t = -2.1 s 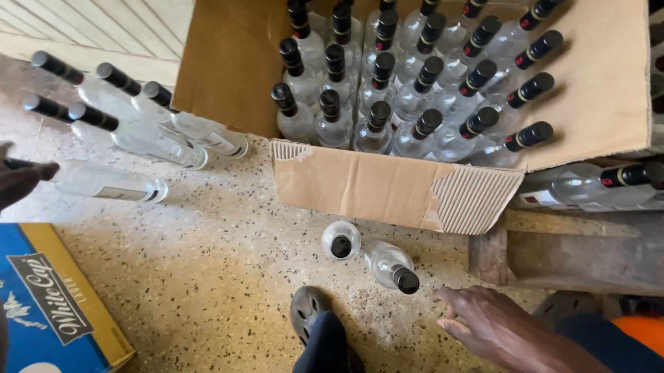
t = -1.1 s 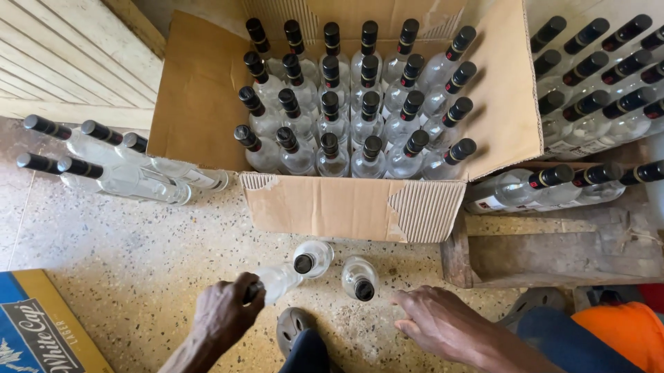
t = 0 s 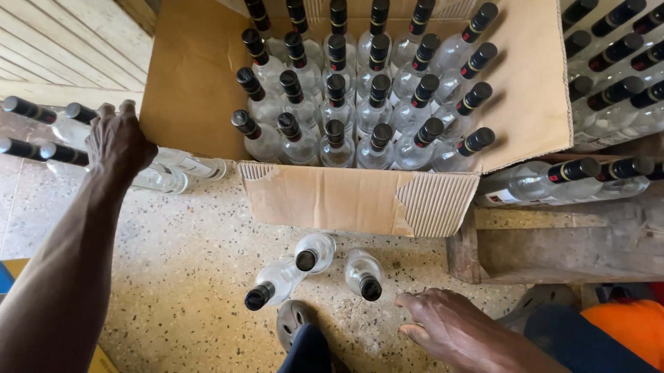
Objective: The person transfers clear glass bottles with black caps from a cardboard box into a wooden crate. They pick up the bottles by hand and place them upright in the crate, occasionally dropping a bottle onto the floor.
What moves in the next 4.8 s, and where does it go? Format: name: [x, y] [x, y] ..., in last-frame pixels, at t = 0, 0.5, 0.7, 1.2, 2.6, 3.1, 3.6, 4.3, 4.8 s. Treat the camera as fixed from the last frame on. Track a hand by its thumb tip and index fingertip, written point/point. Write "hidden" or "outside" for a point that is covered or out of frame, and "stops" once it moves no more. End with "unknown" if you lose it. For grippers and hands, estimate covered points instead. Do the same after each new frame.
clear glass bottle with black cap: [183, 163] [189, 172] [182, 213] hidden outside [643, 177] [633, 177] [646, 176] [646, 176]
left hand: [136, 139]/[132, 116] [167, 180]/[163, 173] [153, 216]/[159, 223] unknown
right hand: [403, 328]/[408, 316] [403, 322]/[402, 302] [411, 316]/[409, 301] [491, 365]/[487, 305] outside outside outside [533, 305]/[518, 276] [476, 302]/[466, 311]

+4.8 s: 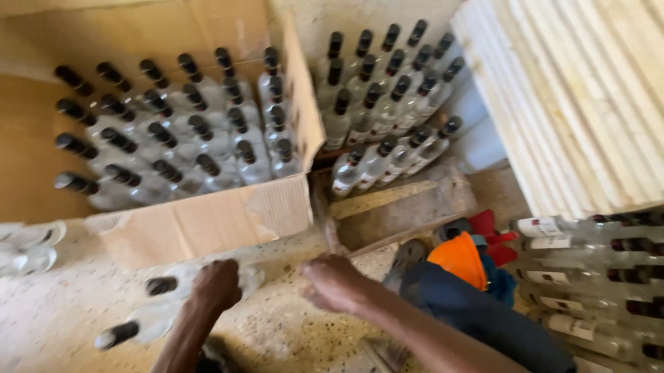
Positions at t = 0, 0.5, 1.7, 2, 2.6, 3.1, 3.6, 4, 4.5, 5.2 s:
clear glass bottle with black cap: [245, 280] [282, 274] [491, 137] [478, 135] [456, 143] stops
clear glass bottle with black cap: [185, 280] [185, 280] [185, 280] [185, 280] [185, 280] [185, 280] [185, 280] [200, 276] [224, 286] [340, 236]
left hand: [231, 285]/[231, 279] [293, 278]/[283, 277] [350, 273]/[340, 251] [349, 272]/[341, 252] [346, 272]/[340, 255] [348, 268]/[339, 249] [248, 226]/[241, 225] [181, 292]/[176, 290] [210, 281]/[211, 291] [303, 231]/[292, 213]
right hand: [306, 277]/[306, 288] [292, 296]/[285, 281] [515, 121]/[521, 120] [493, 122]/[499, 119] [460, 136]/[468, 122] [448, 186]/[455, 162] [298, 289]/[300, 260] [298, 299]/[297, 284] [269, 315]/[254, 292] [346, 221]/[363, 211]

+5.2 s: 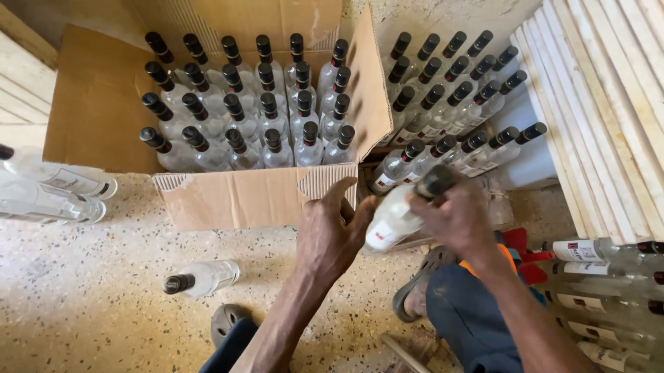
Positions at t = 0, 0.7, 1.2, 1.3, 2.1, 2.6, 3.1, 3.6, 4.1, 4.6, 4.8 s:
clear glass bottle with black cap: [205, 278] [205, 278] [205, 278] [205, 278] [205, 278] [205, 278] [246, 277] [348, 267] [510, 238] [451, 210] [439, 217]
clear glass bottle with black cap: [397, 216] [410, 192] [403, 204] [403, 209] [404, 228] stops
left hand: [371, 202]/[358, 185] [363, 205]/[356, 194] [360, 207]/[354, 198] [361, 205]/[354, 196] [340, 204]/[331, 195] [203, 253]/[183, 240] [245, 264]/[239, 262] [359, 274]/[348, 276] [367, 245]/[349, 230] [374, 237]/[360, 224] [378, 236]/[362, 225]
right hand: [405, 202]/[421, 196] [418, 189]/[435, 183] [413, 198]/[426, 192] [416, 203]/[425, 197] [428, 230]/[427, 206] [361, 253]/[354, 229] [327, 286]/[318, 263] [341, 277]/[353, 272] [538, 219]/[561, 230] [462, 203]/[477, 203] [446, 210]/[461, 218]

